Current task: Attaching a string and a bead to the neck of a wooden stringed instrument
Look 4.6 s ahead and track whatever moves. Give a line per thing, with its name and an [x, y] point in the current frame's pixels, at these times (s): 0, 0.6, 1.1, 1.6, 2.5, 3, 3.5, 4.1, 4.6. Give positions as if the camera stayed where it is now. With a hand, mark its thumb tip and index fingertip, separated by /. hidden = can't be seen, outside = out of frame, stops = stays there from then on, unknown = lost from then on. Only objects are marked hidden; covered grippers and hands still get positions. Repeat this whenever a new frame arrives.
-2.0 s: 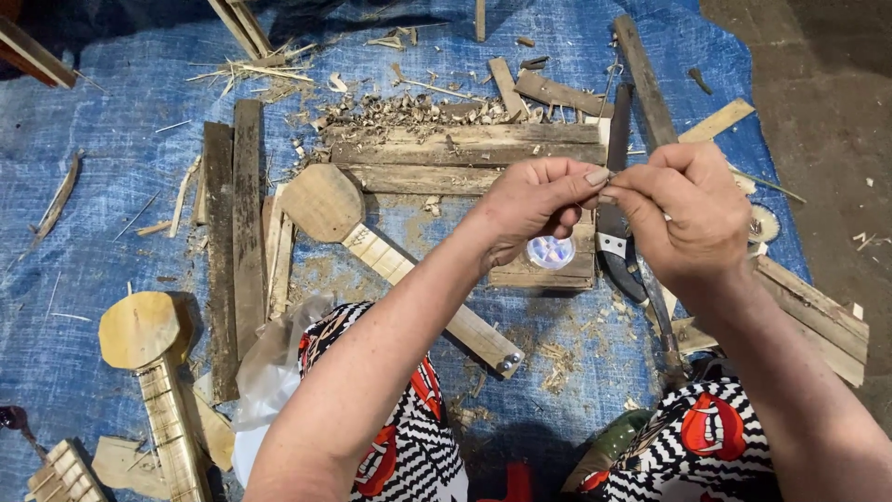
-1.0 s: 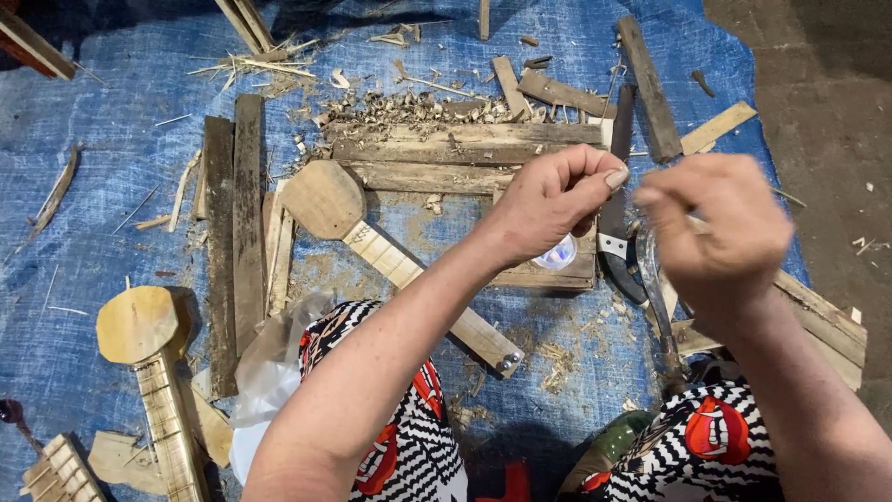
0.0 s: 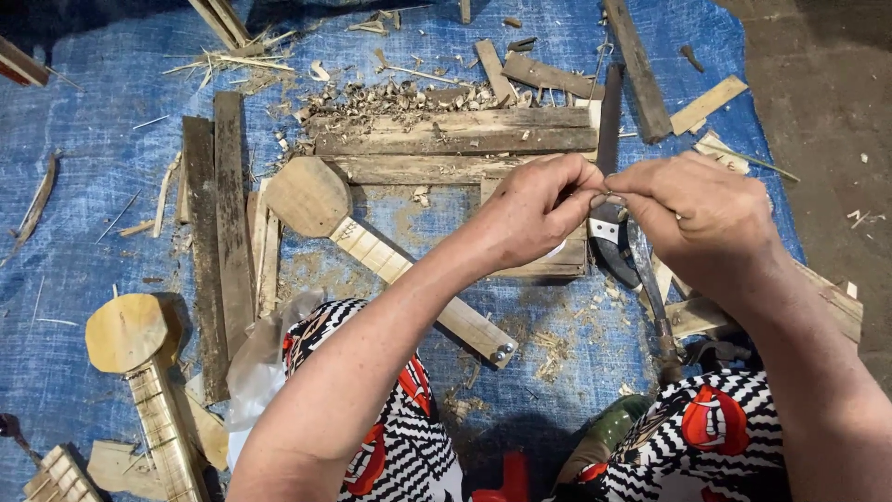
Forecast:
thin clear nylon string: [608, 194] [609, 191] [606, 196] [601, 191] [614, 187] [617, 188] [617, 168] [638, 173] [656, 192]
left hand: [585, 194]/[587, 207] [597, 199]/[601, 191] [590, 204]/[597, 198] [592, 193]/[594, 200] [603, 187]/[601, 200] [600, 190]/[612, 187] [592, 176]/[599, 174] [591, 194]/[602, 193] [617, 217]/[632, 215]
right hand: [627, 183]/[609, 180] [624, 195]/[619, 183] [620, 197]/[612, 191] [621, 203]/[608, 198] [649, 182]/[629, 187] [642, 182]/[626, 188] [653, 174]/[641, 163] [689, 135]/[686, 141] [685, 137]/[688, 137]

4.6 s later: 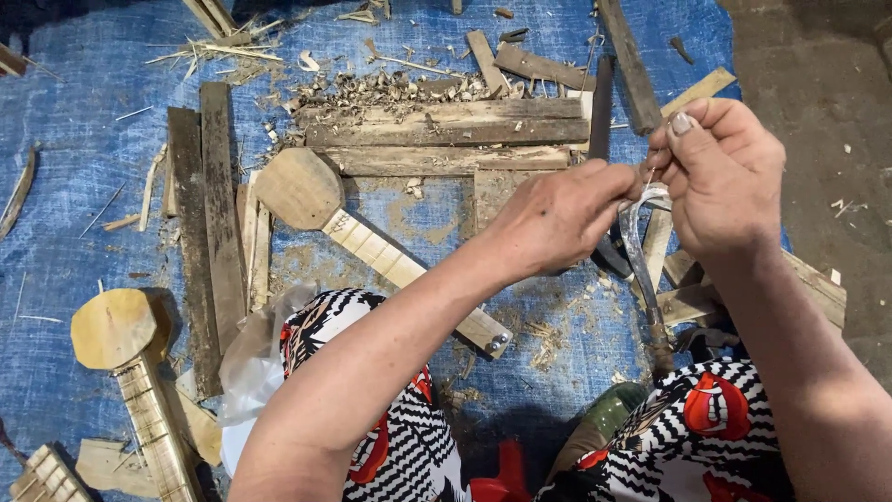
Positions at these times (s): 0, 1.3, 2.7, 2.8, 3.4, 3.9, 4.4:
thin clear nylon string: [649, 177] [491, 162] [355, 227] [354, 227] [354, 228] [358, 232] [347, 230]
left hand: [612, 202]/[627, 199] [483, 152]/[483, 162] [338, 218]/[338, 219] [337, 217]/[339, 220] [343, 214]/[339, 220] [341, 217]/[341, 216] [317, 226]/[320, 229]
right hand: [678, 122]/[681, 122] [495, 168]/[498, 166] [364, 238]/[363, 241] [366, 238]/[365, 241] [367, 243]/[364, 243] [369, 246]/[367, 249] [366, 238]/[367, 240]

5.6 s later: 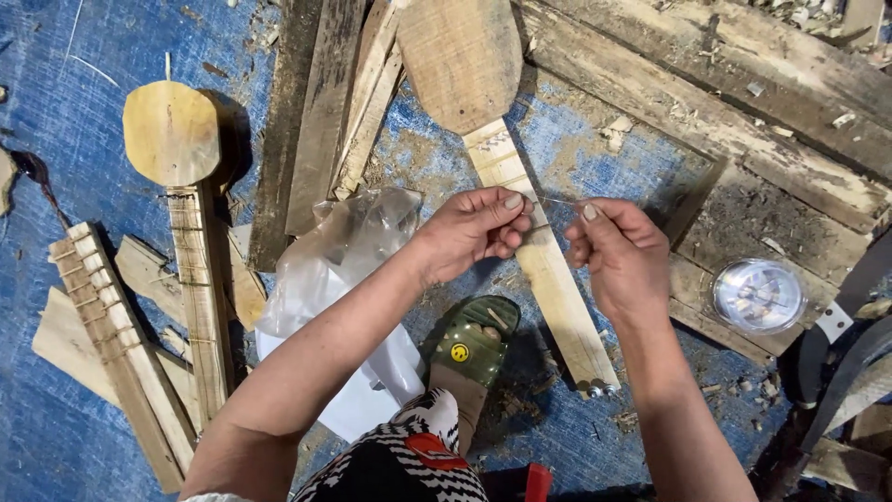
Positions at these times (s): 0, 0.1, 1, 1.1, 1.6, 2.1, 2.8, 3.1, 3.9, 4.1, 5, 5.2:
thin clear nylon string: [557, 199] [561, 201] [523, 183] [519, 179] [503, 165] [504, 155] [506, 149] [506, 150] [515, 213] [516, 217] [517, 231] [521, 264]
left hand: [519, 198]/[527, 207] [522, 200]/[530, 209] [511, 182]/[508, 194] [505, 176]/[503, 189] [493, 158]/[489, 173] [486, 148]/[485, 157] [498, 129]/[498, 127] [482, 119]/[480, 127] [525, 242]/[519, 245] [518, 251]/[519, 253] [529, 290]/[524, 294] [532, 292]/[528, 294]
right hand: [587, 209]/[584, 205] [592, 214]/[590, 210] [533, 198]/[534, 182] [528, 193]/[528, 175] [506, 181]/[506, 169] [512, 170]/[507, 180] [507, 173]/[503, 178] [509, 176]/[503, 182] [509, 176]/[507, 193] [510, 176]/[507, 193] [516, 157]/[509, 170] [532, 187]/[546, 174]

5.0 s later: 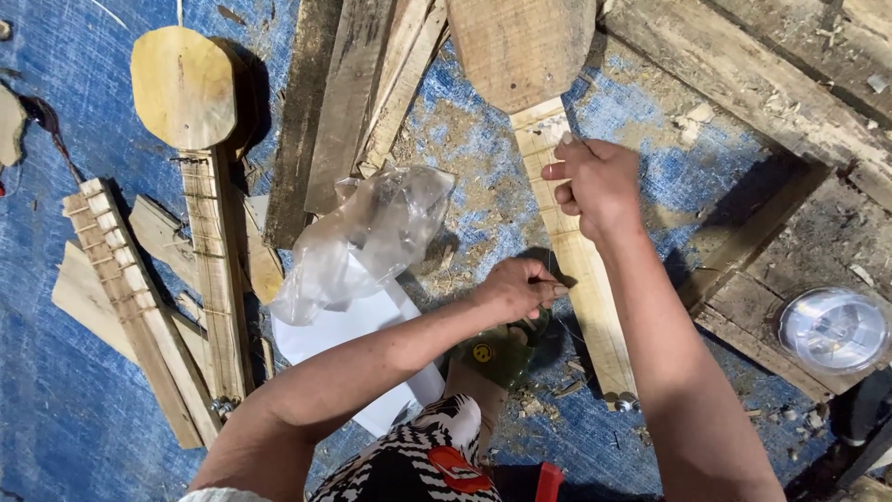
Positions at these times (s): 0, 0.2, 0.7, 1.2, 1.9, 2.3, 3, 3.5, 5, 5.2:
thin clear nylon string: [557, 223] [557, 258] [561, 253] [565, 191] [580, 222] [612, 312] [643, 401] [643, 402] [635, 404] [631, 406]
left hand: [563, 289]/[556, 290] [566, 290]/[560, 291] [565, 292]/[556, 286] [526, 189]/[553, 140] [533, 204]/[549, 166] [579, 294]/[592, 280] [614, 392]/[624, 385] [610, 396]/[623, 392] [607, 393]/[637, 388] [604, 392]/[634, 383]
right hand: [569, 141]/[558, 154] [585, 179]/[602, 164] [566, 227]/[564, 224] [575, 233]/[574, 232] [601, 272]/[601, 266] [640, 341]/[636, 330] [671, 417]/[670, 409] [660, 416]/[663, 412] [636, 420]/[635, 416] [624, 422]/[622, 420]

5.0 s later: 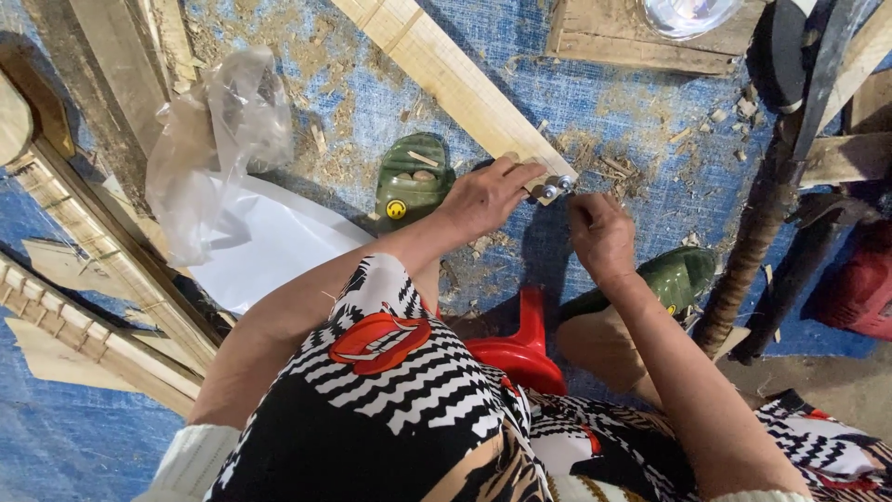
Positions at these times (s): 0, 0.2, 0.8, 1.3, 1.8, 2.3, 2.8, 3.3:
thin clear nylon string: [560, 187] [558, 192] [535, 179] [545, 162] [555, 179] [555, 185] [540, 184] [544, 159]
right hand: [575, 206]/[573, 202] [566, 214]/[563, 212] [535, 199]/[531, 196] [560, 170]/[559, 171] [571, 192]/[570, 199] [570, 206]/[569, 212] [527, 209]/[527, 211] [561, 167]/[556, 163]

